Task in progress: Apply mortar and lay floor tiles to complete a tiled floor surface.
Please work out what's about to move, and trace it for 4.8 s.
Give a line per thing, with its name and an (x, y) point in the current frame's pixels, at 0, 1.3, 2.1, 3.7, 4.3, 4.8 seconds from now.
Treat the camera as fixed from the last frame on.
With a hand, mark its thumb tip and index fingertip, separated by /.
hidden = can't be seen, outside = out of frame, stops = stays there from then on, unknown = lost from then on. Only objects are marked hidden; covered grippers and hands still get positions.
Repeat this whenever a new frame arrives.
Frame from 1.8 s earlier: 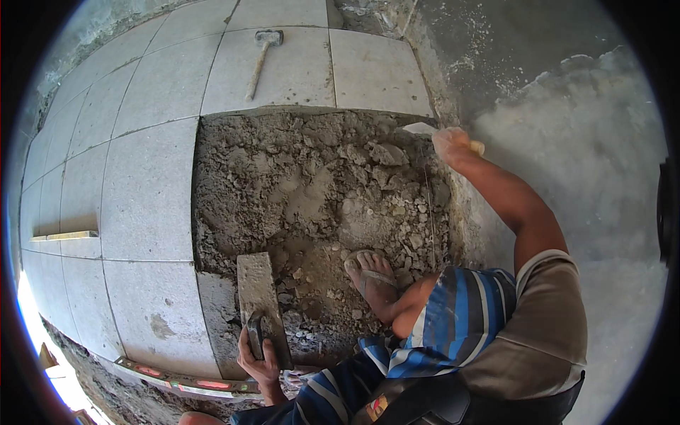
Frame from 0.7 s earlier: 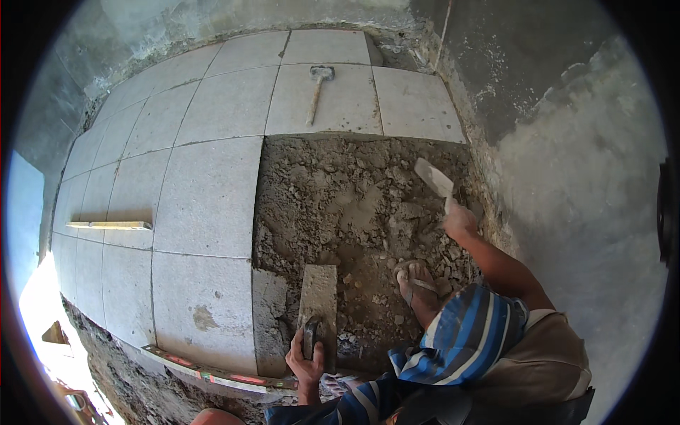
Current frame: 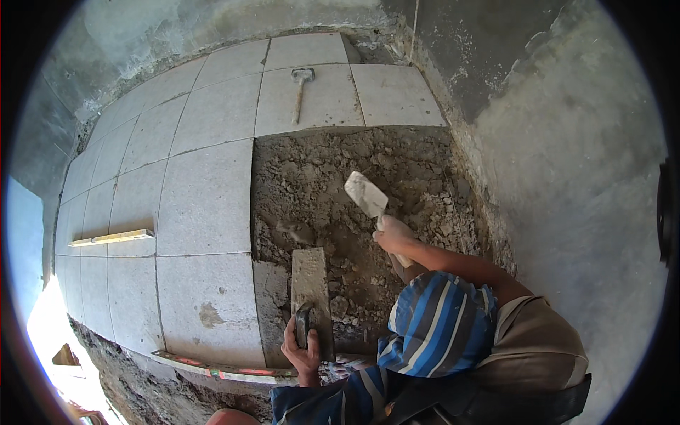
steel trowel with wooden handle: (375, 209) (333, 222) hidden (325, 192) hidden hidden
rectangular mortar float with dark handle: (310, 303) (296, 292) hidden hidden hidden hidden
left hand: (311, 330)/(295, 317) (316, 327)/(287, 309) (388, 136)/(379, 119) (410, 111)/(390, 91) (403, 100)/(384, 81) (404, 102)/(386, 77)
right hand: (374, 233)/(383, 227) (335, 230)/(343, 242) (409, 108)/(417, 99) (405, 100)/(413, 87) (400, 85)/(408, 75) (400, 84)/(407, 75)

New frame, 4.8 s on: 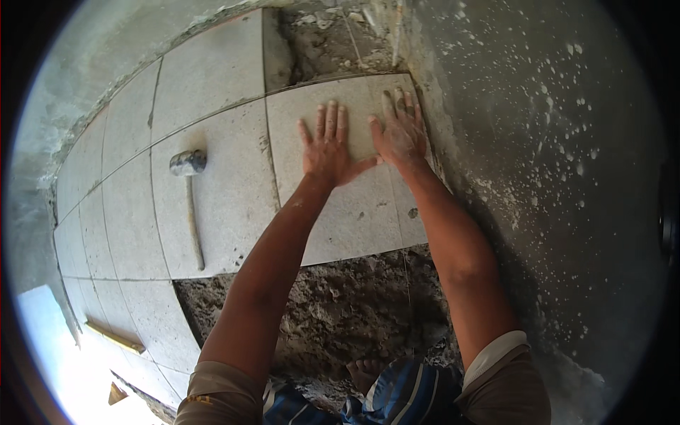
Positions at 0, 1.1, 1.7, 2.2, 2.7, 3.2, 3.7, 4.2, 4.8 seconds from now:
right hand: (373, 117)/(389, 89) (375, 125)/(389, 97) (383, 144)/(395, 114) (388, 151)/(397, 124) (395, 173)/(404, 147) (390, 185)/(406, 155) (386, 185)/(406, 157) (372, 140)/(402, 110) (372, 143)/(403, 112)

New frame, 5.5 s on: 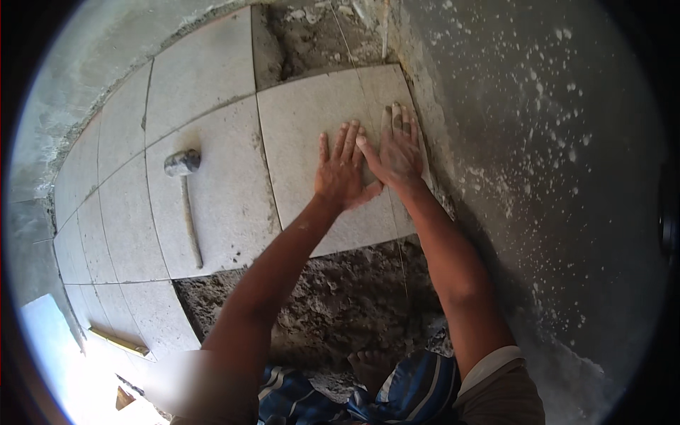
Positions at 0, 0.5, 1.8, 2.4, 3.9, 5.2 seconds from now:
left hand: (383, 184)/(362, 130) (385, 184)/(362, 132) (389, 186)/(363, 137) (386, 170)/(364, 140) unknown
right hand: (361, 141)/(394, 107) (361, 141)/(392, 108) (364, 153)/(391, 119) (373, 156)/(392, 127) (374, 171)/(394, 141) (368, 115)/(387, 94)

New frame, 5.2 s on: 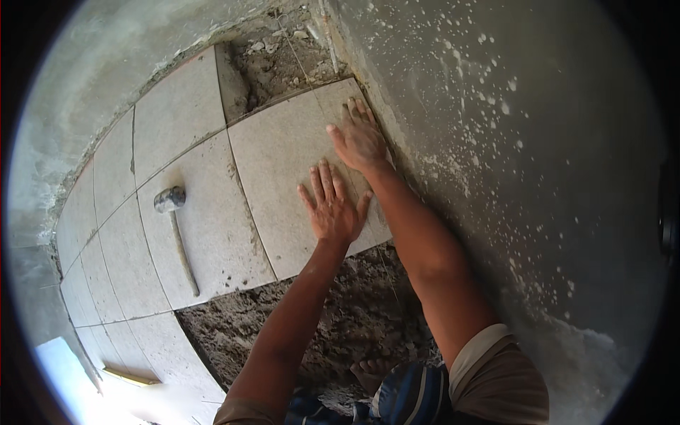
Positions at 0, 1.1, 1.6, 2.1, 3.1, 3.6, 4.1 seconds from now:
left hand: (365, 195)/(330, 166) (376, 201)/(337, 153) (373, 202)/(335, 157) (378, 196)/(337, 155) (375, 203)/(337, 160) (381, 198)/(338, 159) unknown
right hand: (330, 131)/(347, 107) (331, 139)/(350, 107) (328, 140)/(348, 106) (331, 139)/(351, 107) (331, 150)/(350, 119) (341, 151)/(353, 123) (344, 149)/(356, 125)

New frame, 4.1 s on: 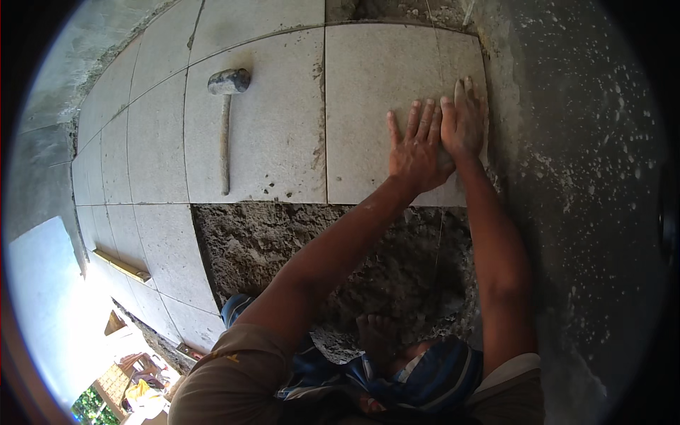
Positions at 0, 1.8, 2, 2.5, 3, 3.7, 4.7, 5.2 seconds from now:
right hand: (445, 99)/(462, 82) (437, 105)/(461, 83) (436, 106)/(462, 83) stops

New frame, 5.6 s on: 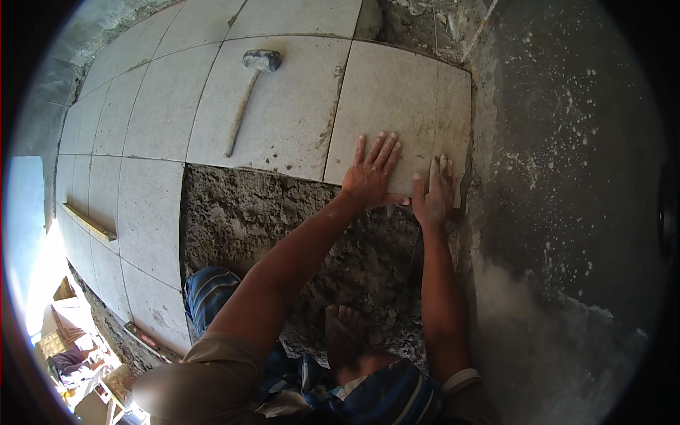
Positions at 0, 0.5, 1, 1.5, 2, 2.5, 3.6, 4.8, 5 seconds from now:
left hand: (408, 203)/(399, 143) (407, 204)/(399, 142) (354, 201)/(341, 153) (344, 186)/(335, 148) (446, 137)/(442, 103) unknown
right hand: (416, 172)/(438, 154) (427, 169)/(439, 154) (394, 205)/(407, 190) (444, 203)/(452, 192) (459, 131)/(448, 140) (465, 65)/(457, 75) (466, 42)/(465, 57) (465, 49)/(461, 62) (457, 50)/(455, 63)

